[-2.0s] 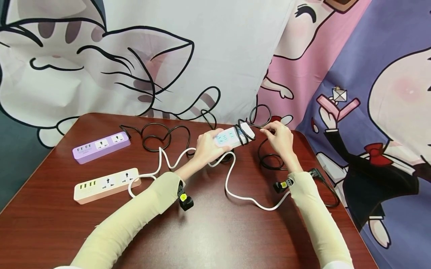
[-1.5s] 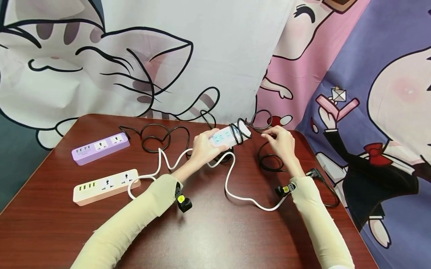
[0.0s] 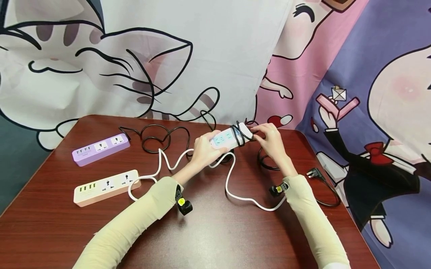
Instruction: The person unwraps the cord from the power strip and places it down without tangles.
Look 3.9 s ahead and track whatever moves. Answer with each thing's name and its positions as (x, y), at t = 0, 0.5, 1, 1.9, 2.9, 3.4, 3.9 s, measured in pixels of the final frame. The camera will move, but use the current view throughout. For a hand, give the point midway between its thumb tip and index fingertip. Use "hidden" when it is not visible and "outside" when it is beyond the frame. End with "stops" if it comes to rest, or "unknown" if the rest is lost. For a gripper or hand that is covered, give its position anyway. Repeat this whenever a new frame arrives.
white power strip with black cord: (230, 137) (231, 138) (230, 139) (225, 135) (223, 131) (230, 139) (234, 144)
left hand: (224, 140) (225, 140) (224, 140) (220, 138) (217, 134) (224, 140) (227, 145)
right hand: (252, 133) (252, 134) (251, 132) (263, 134) (271, 139) (267, 129) (264, 119)

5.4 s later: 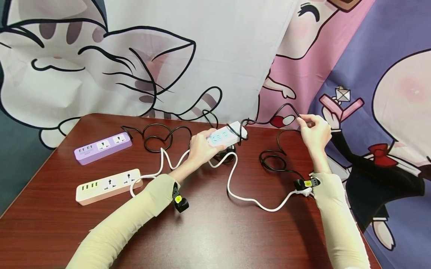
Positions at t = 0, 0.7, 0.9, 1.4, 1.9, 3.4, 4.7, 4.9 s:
white power strip with black cord: (226, 135) (223, 132) (223, 132) (227, 133) (229, 135) (230, 134) (243, 129) (246, 129)
left hand: (221, 137) (217, 135) (217, 135) (222, 136) (224, 137) (224, 137) (237, 128) (241, 127)
right hand: (301, 115) (305, 129) (301, 135) (295, 140) (281, 126) (283, 132) (312, 136) (315, 137)

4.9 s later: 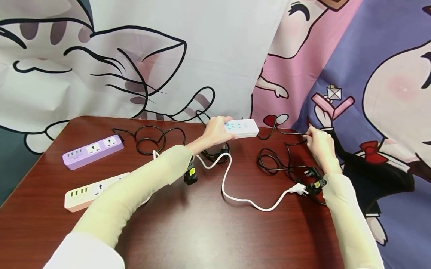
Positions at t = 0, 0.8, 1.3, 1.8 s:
white power strip with black cord: (239, 129) (246, 132) (244, 136) (241, 140)
left hand: (234, 128) (242, 131) (240, 134) (235, 139)
right hand: (308, 136) (306, 139) (299, 138) (290, 139)

